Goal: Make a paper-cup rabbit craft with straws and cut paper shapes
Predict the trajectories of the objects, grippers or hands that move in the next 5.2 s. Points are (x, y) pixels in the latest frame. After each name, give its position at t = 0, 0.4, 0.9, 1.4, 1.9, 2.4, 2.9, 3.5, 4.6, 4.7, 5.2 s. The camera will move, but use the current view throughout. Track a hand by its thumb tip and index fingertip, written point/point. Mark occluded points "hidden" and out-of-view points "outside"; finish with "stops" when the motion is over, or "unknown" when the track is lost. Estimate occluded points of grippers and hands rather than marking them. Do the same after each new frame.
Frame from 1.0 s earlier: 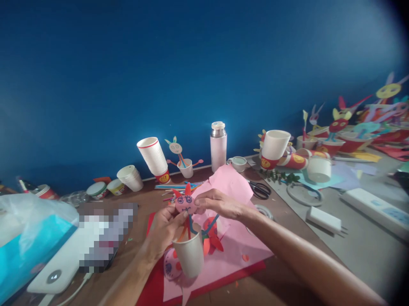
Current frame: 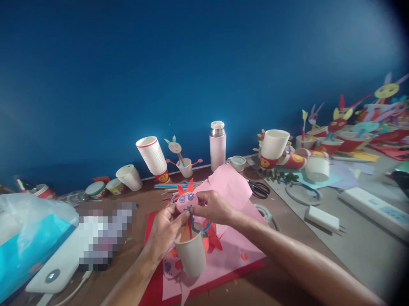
white paper cup with straws and pink rabbit head: (190, 247) (192, 245) (191, 240) (191, 247) (193, 245) (193, 243) (191, 236) (184, 205) stops
left hand: (193, 213)/(193, 201) (193, 214)/(192, 203) (185, 210)/(185, 206) (192, 213)/(193, 205) (189, 211)/(187, 215) (190, 210)/(191, 204) (189, 212)/(189, 204) (181, 220)/(181, 209) (177, 220)/(182, 216) (178, 222)/(185, 215) (179, 224)/(185, 219)
right hand: (192, 209)/(193, 211) (194, 210)/(194, 211) (196, 207)/(196, 208) (192, 210)/(191, 211) (192, 209)/(199, 211) (193, 208)/(195, 209) (194, 206)/(196, 210) (199, 212)/(191, 212) stops

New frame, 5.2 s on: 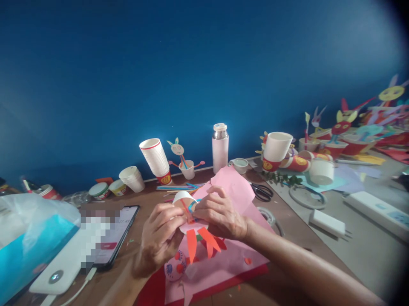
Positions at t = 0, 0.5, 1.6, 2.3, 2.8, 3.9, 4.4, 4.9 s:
white paper cup with straws and pink rabbit head: (185, 210) (186, 209) (186, 217) (186, 218) (185, 226) (189, 218) (188, 214) (189, 214)
left hand: (182, 227)/(189, 221) (186, 225)/(190, 212) (182, 228)/(186, 225) (176, 221)/(182, 216) (177, 211)/(178, 203) (181, 228)/(188, 217) (188, 226)/(193, 215) (172, 207)/(176, 202)
right hand: (203, 217)/(194, 217) (204, 215)/(194, 215) (198, 213)/(191, 216) (211, 186)/(208, 188) (192, 214)/(190, 206) (210, 226)/(201, 202) (200, 219)/(192, 216) (203, 209)/(197, 206)

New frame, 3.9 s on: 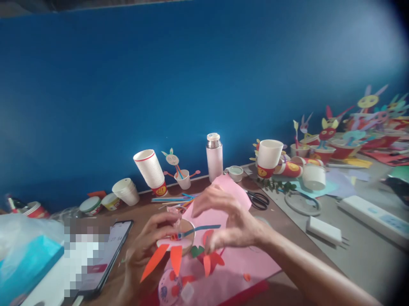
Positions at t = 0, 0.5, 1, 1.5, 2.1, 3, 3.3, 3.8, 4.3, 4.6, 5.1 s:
white paper cup with straws and pink rabbit head: (182, 235) (180, 231) (182, 230) (186, 272) (186, 269) (185, 247) (183, 254) (179, 252) (180, 237) stops
left hand: (173, 246)/(180, 235) (181, 244)/(186, 232) (165, 223)/(170, 217) (158, 230)/(163, 230) (169, 240)/(172, 224) (165, 219)/(168, 215) (165, 218)/(170, 216) (174, 235)/(178, 229) (173, 242)/(180, 238) (174, 242)/(181, 239) (176, 245)/(182, 239)
right hand: (202, 244)/(193, 218) (193, 236)/(185, 233) (196, 224)/(190, 221) (194, 242)/(185, 232) (190, 236)/(188, 234) (195, 229)/(187, 226) (192, 233)/(184, 230) (193, 240)/(183, 236) (197, 237)/(185, 237) stops

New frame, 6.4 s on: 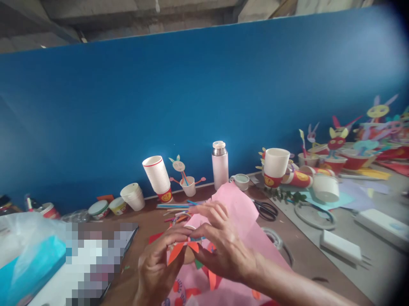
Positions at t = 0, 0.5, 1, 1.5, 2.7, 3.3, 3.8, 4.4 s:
white paper cup with straws and pink rabbit head: (190, 247) (187, 254) (190, 251) (193, 256) (195, 281) (193, 284) (196, 290) (201, 292)
left hand: (182, 249)/(186, 243) (183, 243)/(186, 238) (188, 237)/(191, 236) (189, 233)/(190, 228) (194, 236)/(196, 226) (189, 229)/(193, 221) (194, 237)/(198, 227) (198, 243)/(197, 248)
right hand: (197, 241)/(190, 236) (193, 238)/(194, 223) (191, 236)/(197, 236) (195, 229)/(203, 234) (196, 233)/(204, 237) (204, 212)/(198, 227) (200, 236)/(204, 241) (202, 245)/(206, 248)

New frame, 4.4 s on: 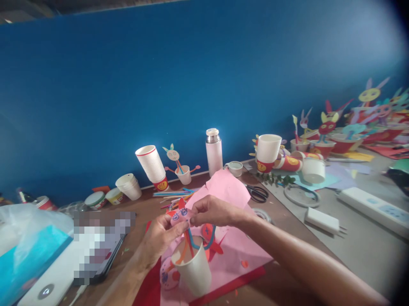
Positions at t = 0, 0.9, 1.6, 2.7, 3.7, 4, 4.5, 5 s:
white paper cup with straws and pink rabbit head: (192, 263) (180, 226) (183, 220) (190, 214) (202, 219) (201, 213) (202, 214) (202, 222)
black-handled scissors: (255, 193) (255, 193) (255, 193) (253, 191) (224, 190) (206, 235) (192, 237) (185, 215)
left hand: (190, 222)/(189, 227) (160, 203)/(160, 204) (161, 205)/(160, 201) (164, 209)/(164, 204) (170, 213)/(170, 210) (168, 214)/(165, 212) (169, 214)/(169, 213) (175, 217)/(173, 220)
right hand: (194, 223)/(197, 226) (183, 235)/(177, 213) (190, 209)/(186, 206) (258, 192)/(255, 189) (225, 197)/(218, 186) (203, 234)/(199, 236) (194, 248)/(192, 248) (196, 251)/(197, 252)

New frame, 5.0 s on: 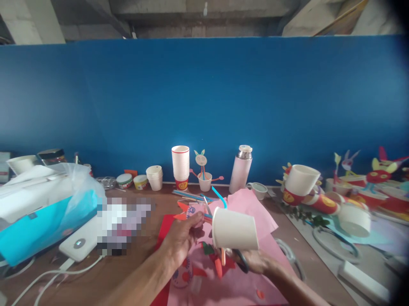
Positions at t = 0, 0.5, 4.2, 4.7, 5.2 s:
white paper cup with straws and pink rabbit head: (231, 229) (232, 232) (231, 243) (223, 255) (223, 256)
right hand: (223, 255)/(219, 258) (220, 254)/(228, 265) unknown

